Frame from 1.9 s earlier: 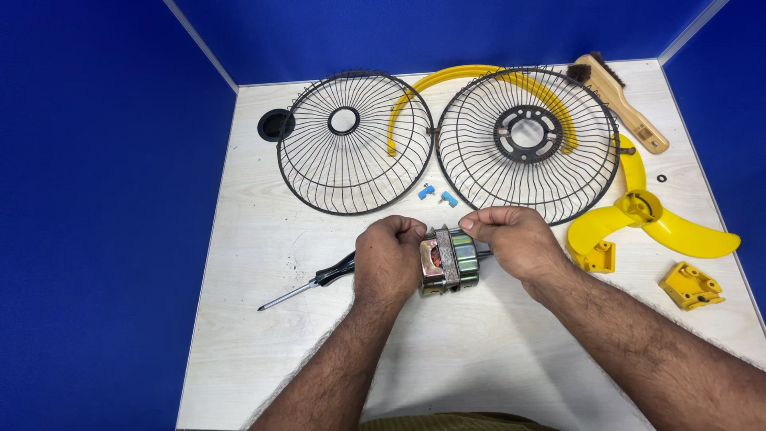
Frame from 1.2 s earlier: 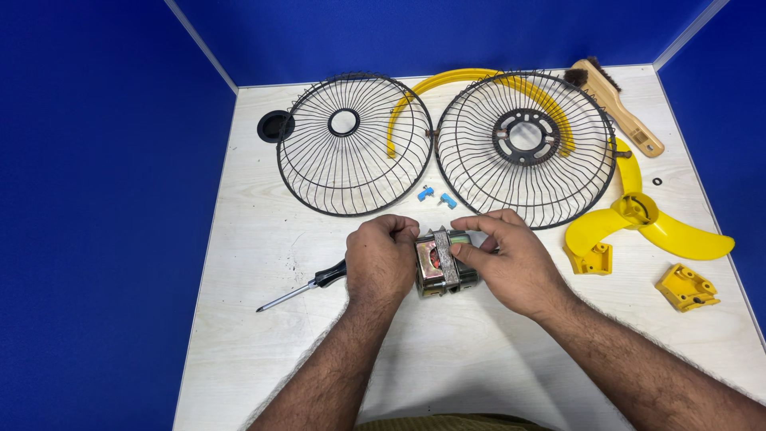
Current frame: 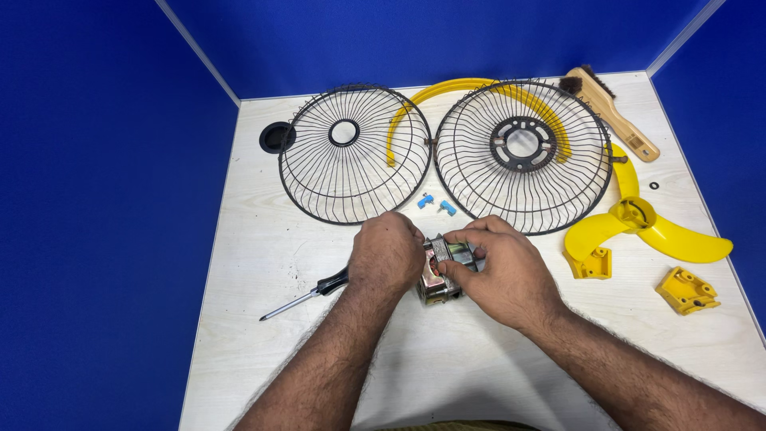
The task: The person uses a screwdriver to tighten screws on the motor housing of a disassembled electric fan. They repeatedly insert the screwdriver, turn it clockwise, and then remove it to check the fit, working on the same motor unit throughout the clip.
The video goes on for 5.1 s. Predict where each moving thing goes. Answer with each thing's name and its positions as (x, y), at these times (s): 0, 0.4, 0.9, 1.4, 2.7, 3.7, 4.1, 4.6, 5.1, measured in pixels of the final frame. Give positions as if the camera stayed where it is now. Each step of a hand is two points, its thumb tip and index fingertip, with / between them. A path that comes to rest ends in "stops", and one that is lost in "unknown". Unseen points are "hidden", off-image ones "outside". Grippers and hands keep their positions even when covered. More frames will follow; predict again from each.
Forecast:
black-handled screwdriver: (320, 290) (320, 290) (320, 290) (320, 290) (320, 290) (320, 290) (320, 290) (324, 282) (336, 221)
left hand: (416, 242)/(412, 250) (419, 239)/(418, 251) (416, 243)/(418, 252) (423, 243)/(411, 258) (420, 247)/(411, 251) (431, 256)/(421, 263) (440, 267)/(419, 252) (350, 283)/(332, 262) (363, 222)/(353, 198)
right hand: (441, 270)/(450, 245) (439, 259)/(452, 244) (439, 259)/(452, 246) (439, 260)/(452, 247) (439, 259)/(451, 244) (443, 260)/(452, 246) (445, 259)/(451, 244) (444, 258)/(449, 242) (463, 228)/(468, 202)

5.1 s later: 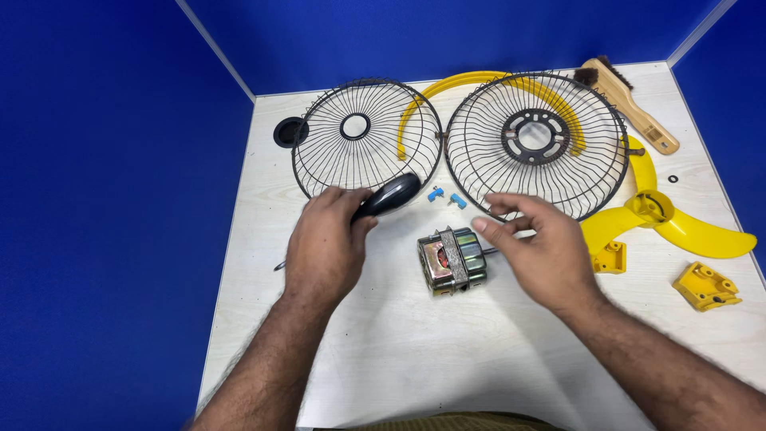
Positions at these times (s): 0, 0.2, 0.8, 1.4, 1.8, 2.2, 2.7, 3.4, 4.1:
black-handled screwdriver: (349, 218) (440, 186) (564, 201) (547, 209) (544, 216) (536, 217) (540, 220) (541, 219) (543, 227)
left hand: (376, 219)/(367, 196) (462, 201)/(456, 168) (431, 237)/(432, 244) stops
right hand: (476, 227)/(483, 200) (517, 180)/(526, 145) (635, 175)/(642, 167) (612, 182)/(619, 173) (611, 182)/(600, 186) (625, 195)/(599, 187) (633, 194)/(599, 188) (629, 186)/(591, 189) (627, 210)/(599, 213)

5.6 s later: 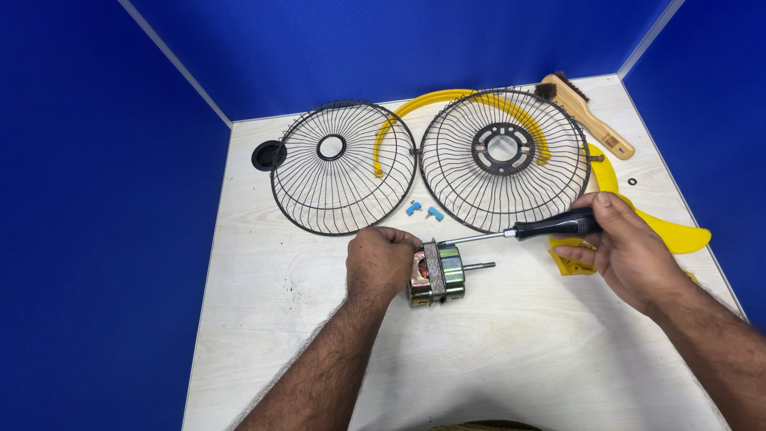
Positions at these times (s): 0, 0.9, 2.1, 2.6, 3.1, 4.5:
right hand: (597, 200)/(569, 206) (600, 203)/(570, 201) (598, 199)/(569, 207) (595, 205)/(568, 214) (602, 203)/(573, 206) (607, 203)/(573, 189)

